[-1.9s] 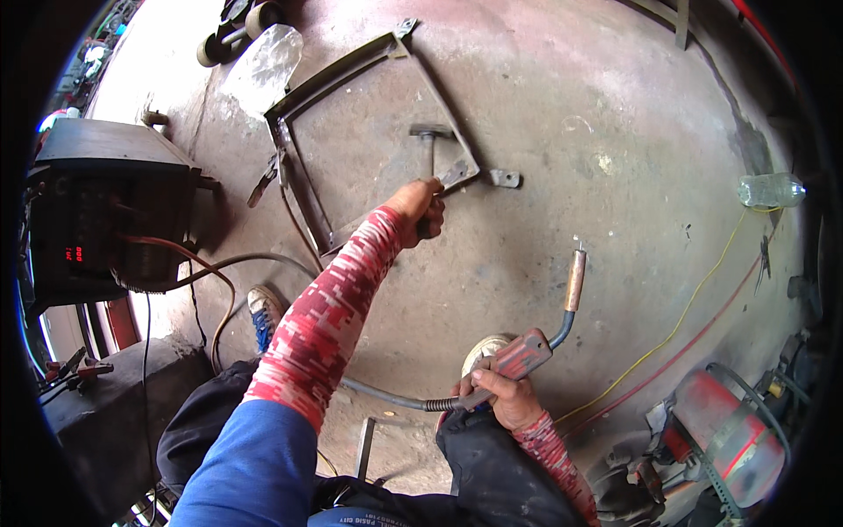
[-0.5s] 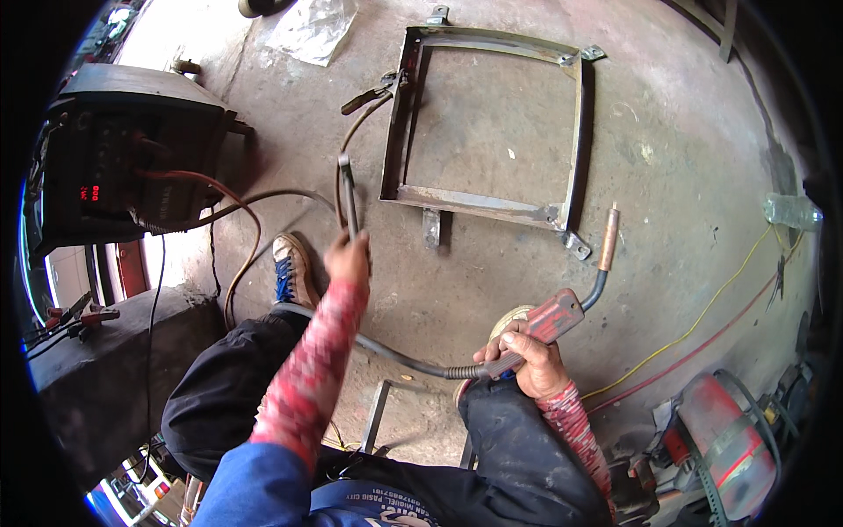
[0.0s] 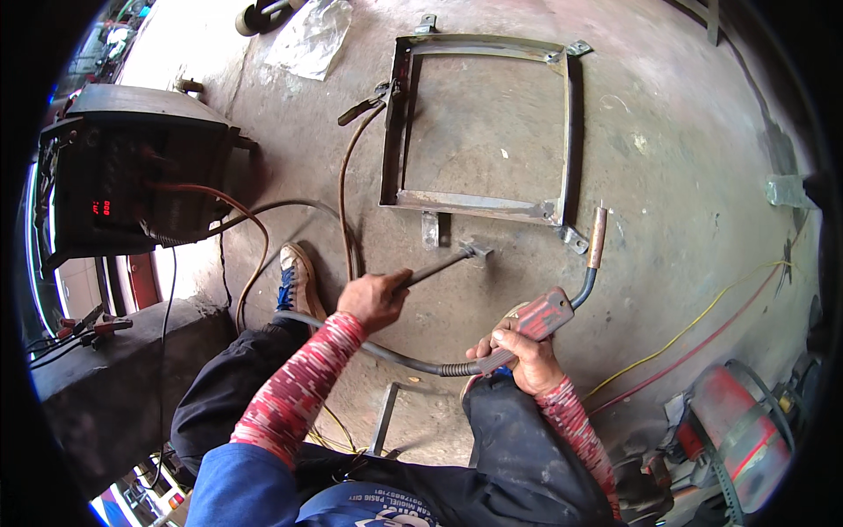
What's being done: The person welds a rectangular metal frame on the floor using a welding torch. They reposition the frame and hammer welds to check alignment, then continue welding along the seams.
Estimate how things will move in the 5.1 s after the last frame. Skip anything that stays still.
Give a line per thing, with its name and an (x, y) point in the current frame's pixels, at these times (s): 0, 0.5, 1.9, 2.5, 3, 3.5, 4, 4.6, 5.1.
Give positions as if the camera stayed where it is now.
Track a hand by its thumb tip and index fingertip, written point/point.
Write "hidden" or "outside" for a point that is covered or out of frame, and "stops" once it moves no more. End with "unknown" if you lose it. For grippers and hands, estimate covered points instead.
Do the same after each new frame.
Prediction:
steel hammer: (437, 267) (370, 253) (398, 305) stops
red-handled welding torch: (541, 316) (542, 309) (504, 319) (238, 388) (86, 416) (163, 304) (133, 341) (127, 330) (139, 301)
thin yellow cable: (692, 325) (692, 325) (692, 325) (692, 325) (692, 325) (692, 325) (692, 325) (692, 325) (608, 369)
left hand: (403, 290)/(403, 272) (333, 282)/(334, 262) (495, 367)/(482, 320) (248, 423)/(244, 361) (76, 428)/(75, 376) (193, 357)/(204, 314) (148, 381)/(154, 329) (139, 359)/(147, 335) (128, 311)/(147, 311)
right hand: (504, 331)/(497, 341) (503, 327)/(498, 337) (482, 349)/(477, 342) outside (281, 435)/(311, 414) (306, 506)/(312, 480) outside/(322, 504) (501, 443)/(500, 439) (510, 434)/(521, 453)

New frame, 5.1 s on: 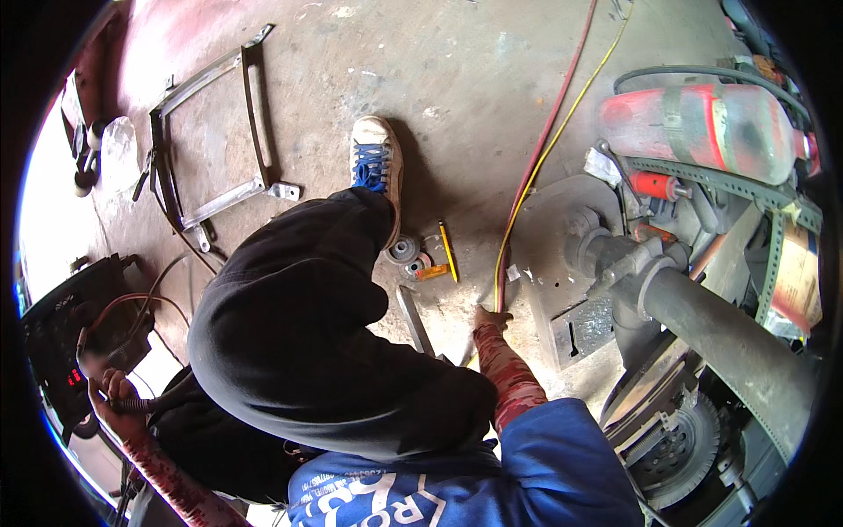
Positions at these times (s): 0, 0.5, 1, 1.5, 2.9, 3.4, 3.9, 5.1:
red-handled welding torch: (92, 362) (91, 366) (91, 371) (80, 360) (291, 272) (291, 209) (297, 217) (298, 214)
thin yellow cable: (527, 191) (534, 187) (547, 164) (581, 124) (555, 61) stops
left hand: (91, 376)/(99, 366) (89, 374)/(98, 370) (94, 386)/(100, 365) (90, 376)/(90, 350) (296, 287)/(282, 275) (299, 221)/(288, 229) (309, 231)/(291, 234) (312, 232)/(293, 235)
right hand: (478, 307)/(507, 317) (490, 305)/(499, 307) (483, 277)/(484, 292) (515, 287)/(514, 296) (288, 254)/(290, 267) (303, 209)/(302, 228) (307, 219)/(309, 234) (307, 219)/(307, 231)

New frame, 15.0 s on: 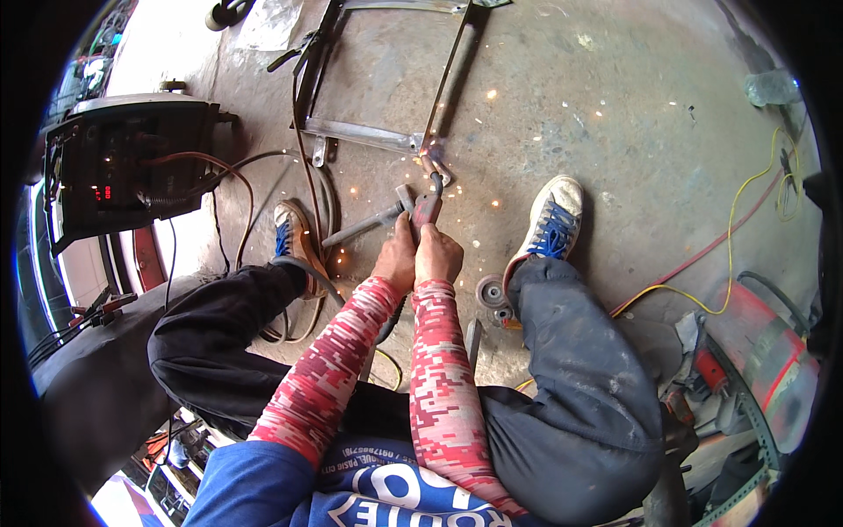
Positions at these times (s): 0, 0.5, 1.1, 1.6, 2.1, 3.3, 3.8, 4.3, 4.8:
red-handled welding torch: (425, 211) (379, 235) (395, 217) (395, 211) (403, 212) stops
left hand: (432, 247)/(407, 220) (390, 249)/(395, 247) (406, 214)/(430, 216) (406, 213)/(427, 212) (412, 212)/(436, 211) (415, 210)/(435, 212) stops
right hand: (428, 221)/(419, 236) (388, 239)/(394, 248) (400, 281)/(422, 235) (400, 273)/(421, 224) (405, 269)/(425, 225) stops

